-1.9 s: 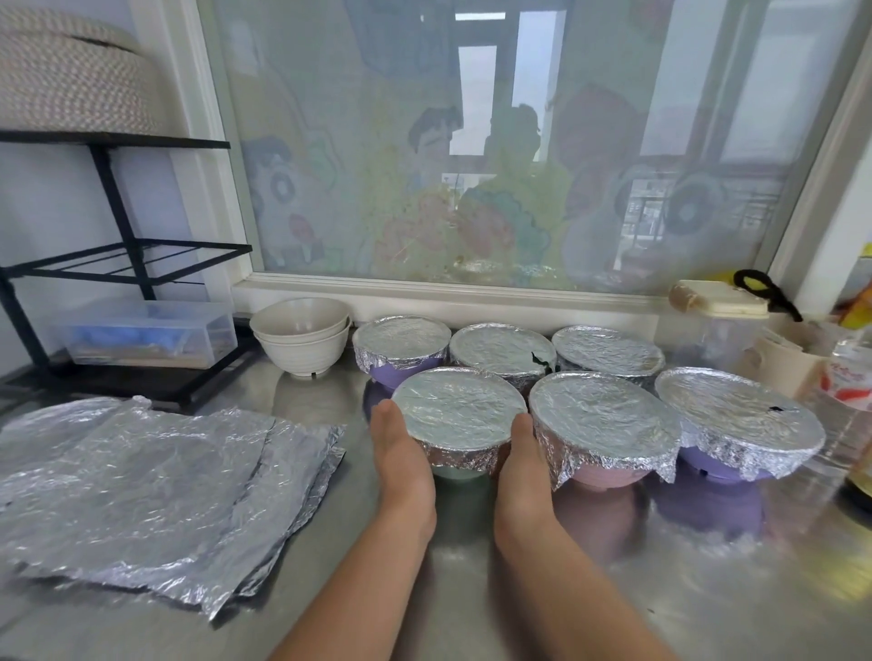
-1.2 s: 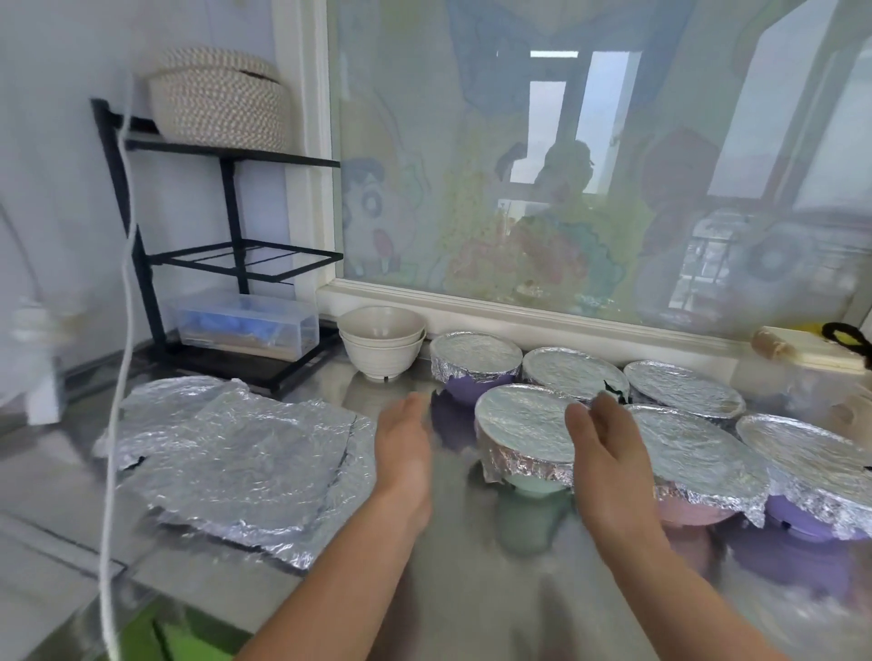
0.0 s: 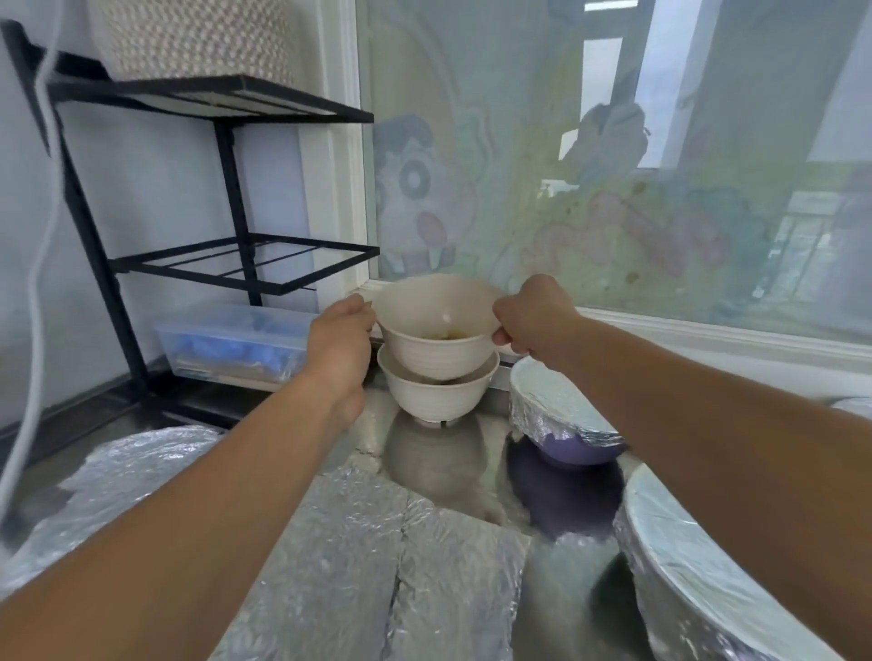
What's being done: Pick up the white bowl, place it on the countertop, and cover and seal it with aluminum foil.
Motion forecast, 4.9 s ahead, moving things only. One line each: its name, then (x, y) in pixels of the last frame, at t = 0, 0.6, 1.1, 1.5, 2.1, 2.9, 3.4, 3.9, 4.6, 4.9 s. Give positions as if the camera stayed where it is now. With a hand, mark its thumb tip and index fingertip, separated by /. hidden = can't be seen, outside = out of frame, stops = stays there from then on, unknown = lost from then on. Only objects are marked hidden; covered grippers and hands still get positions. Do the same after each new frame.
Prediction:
white bowl with food: (439, 327) outside hidden outside hidden hidden hidden hidden hidden hidden
aluminum foil sheet: (320, 572) (320, 572) (320, 572) (320, 572) (295, 560) (338, 555) (553, 606) outside outside outside
left hand: (374, 312)/(366, 299) (634, 553)/(562, 441) outside outside outside/(172, 630) (168, 648)/(97, 559) outside/(327, 597) unknown
right hand: (513, 314)/(505, 325) outside unknown

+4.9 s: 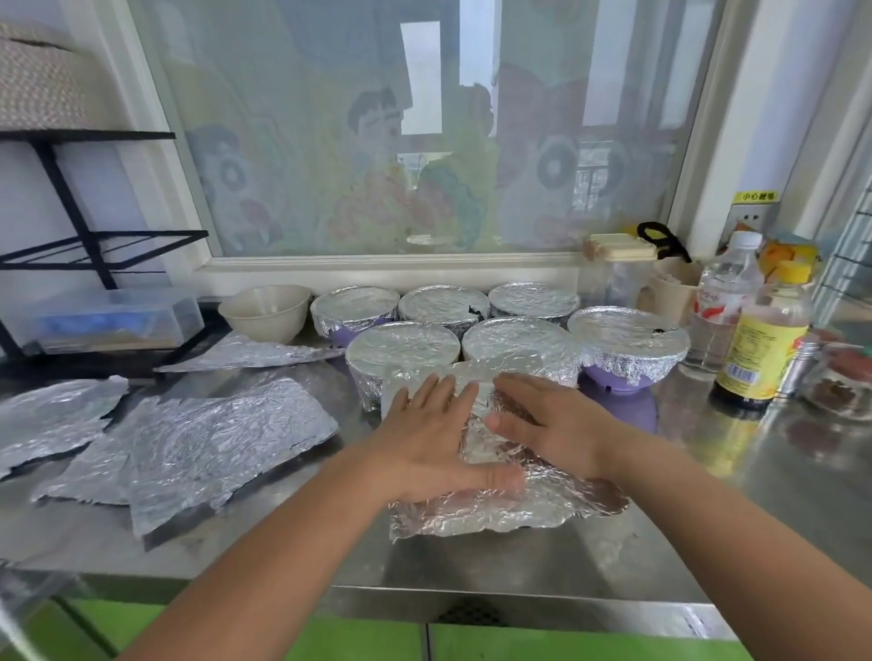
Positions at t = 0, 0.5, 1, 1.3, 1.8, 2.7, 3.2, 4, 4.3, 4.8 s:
white bowl with food: (493, 450) (493, 450) (493, 450) (493, 450) (506, 465) (511, 450) stops
aluminum foil sheet: (497, 452) (500, 457) (504, 460) (511, 468) (509, 461) (510, 443) stops
aluminum foil sheet: (248, 354) (248, 354) (248, 354) (248, 354) (248, 354) (248, 354) (213, 375) (131, 411) (102, 428) (111, 442)
stack of aluminum foil sheets: (207, 446) (207, 446) (207, 446) (207, 446) (207, 446) (207, 446) (163, 447) (107, 497) (121, 489) (137, 483)
left hand: (519, 480)/(476, 379) (498, 533)/(469, 389) (507, 512)/(478, 382) (500, 534)/(486, 380) (481, 535)/(449, 396) (353, 427)/(346, 390) (279, 416)/(285, 407) (139, 432)/(149, 453) (127, 446)/(131, 464) (171, 398)/(173, 384)
right hand: (485, 417)/(491, 372) (507, 460)/(509, 375) (493, 485)/(478, 382) (501, 441)/(507, 370) (559, 530)/(542, 388) (536, 425)/(535, 329) (315, 401)/(311, 361) (143, 464)/(185, 448) (170, 452)/(171, 451) (228, 381)/(235, 369)

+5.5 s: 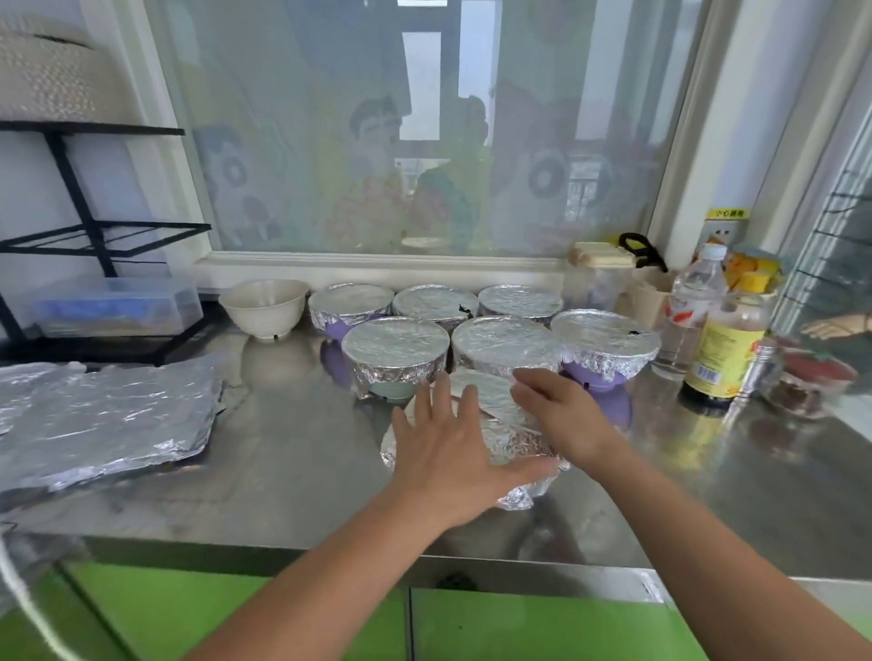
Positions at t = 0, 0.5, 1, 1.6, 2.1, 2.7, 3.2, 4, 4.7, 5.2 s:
white bowl with food: (484, 433) (477, 437) (473, 441) (466, 440) (468, 440) (457, 441) (461, 441) (462, 433) stops
aluminum foil sheet: (484, 423) (480, 437) (475, 439) (468, 434) (471, 431) (457, 432) (461, 429) stops
left hand: (554, 462)/(472, 383) (464, 510)/(446, 385) (453, 519)/(445, 391) (494, 500)/(438, 374) (487, 494)/(434, 371) (436, 383)/(443, 375) (410, 366)/(426, 375) (496, 405)/(457, 383) (445, 405)/(402, 389) (407, 409)/(388, 384)
right hand: (511, 390)/(510, 378) (476, 372)/(474, 349) (491, 378)/(488, 392) (486, 386)/(481, 378) (494, 370)/(504, 366) (503, 406)/(515, 380) (518, 385)/(517, 369) (484, 356)/(472, 369) (483, 388)/(470, 380) (529, 370)/(485, 381)

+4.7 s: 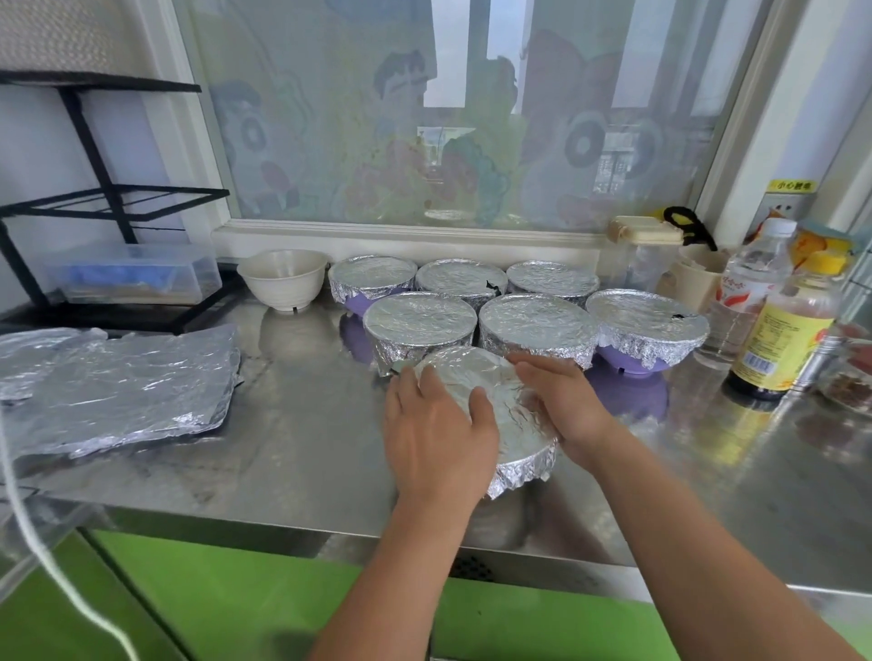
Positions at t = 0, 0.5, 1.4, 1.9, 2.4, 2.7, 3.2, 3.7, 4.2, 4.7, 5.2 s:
left hand: (475, 389)/(427, 369) (433, 391)/(413, 363) (439, 318)/(448, 324) (395, 350)/(431, 359) (386, 364)/(433, 367) (420, 336)/(433, 337) (462, 471)/(407, 353) (463, 482)/(386, 350) (463, 487)/(399, 355) (458, 485)/(430, 381) (450, 485)/(414, 374)
right hand: (515, 371)/(500, 362) (568, 354)/(517, 364) (545, 374)/(536, 367) (544, 403)/(545, 373) (545, 372)/(534, 362) (470, 483)/(548, 351) (482, 491)/(528, 381) (499, 495)/(523, 378) (509, 492)/(534, 367) (498, 488)/(501, 389) (521, 475)/(522, 377)

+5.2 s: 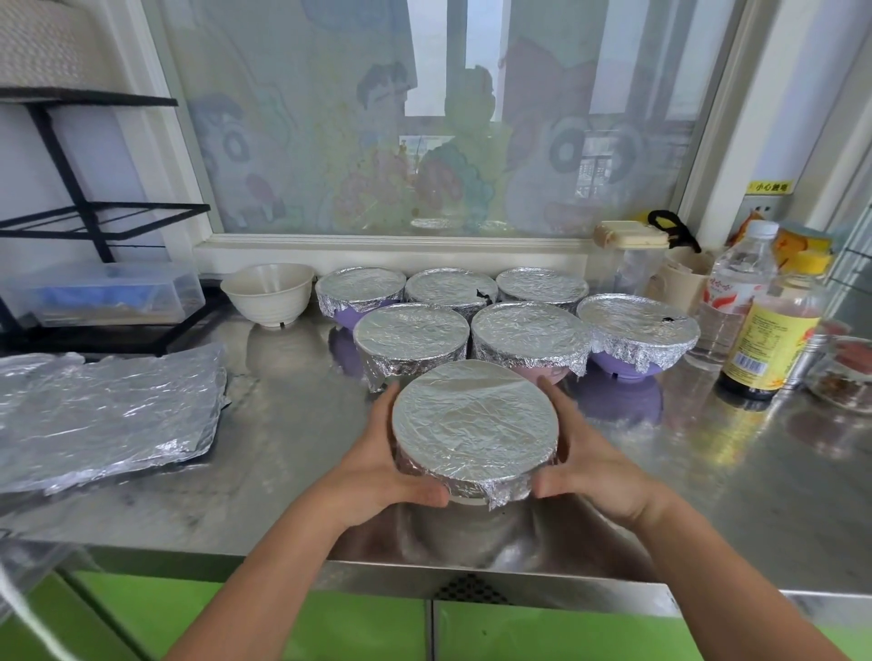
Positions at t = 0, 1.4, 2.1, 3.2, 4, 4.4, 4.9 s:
white bowl with food: (476, 432) (465, 431) (451, 430) (456, 430) (468, 433) (475, 432) (474, 429)
aluminum foil sheet: (476, 421) (465, 420) (451, 413) (455, 413) (467, 416) (475, 416) (474, 412)
left hand: (452, 507)/(408, 389) (400, 376)/(385, 354) (488, 463)/(474, 451) (479, 471)/(468, 465) (474, 471)/(461, 460) (469, 464)/(459, 461) (483, 467)/(467, 462)
right hand: (525, 493)/(519, 388) (496, 338)/(480, 341) (507, 438)/(495, 425) (484, 457)/(481, 455) (505, 456)/(500, 449) stops

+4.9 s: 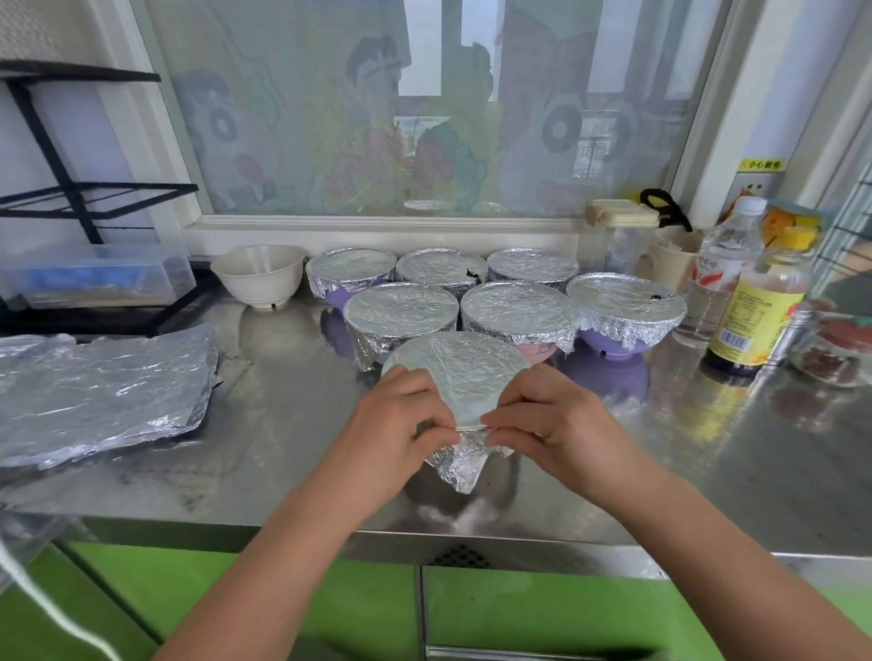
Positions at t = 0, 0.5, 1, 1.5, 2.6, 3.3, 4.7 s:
white bowl with food: (458, 401) (466, 398) (467, 399) (467, 398) (472, 395) (478, 396) (488, 391)
aluminum foil sheet: (458, 384) (466, 382) (467, 384) (467, 383) (472, 381) (479, 382) (488, 379)
left hand: (466, 436)/(451, 433) (475, 440)/(465, 436) (480, 440)/(471, 433) (481, 440)/(470, 432) (474, 429)/(459, 430) (468, 425)/(454, 428) (496, 427)/(478, 430)
right hand: (485, 431)/(484, 418) (477, 429)/(483, 431) (485, 430)/(488, 426) (499, 422)/(499, 423) (485, 425)/(490, 430) (495, 425)/(499, 426) (497, 422)/(504, 425)

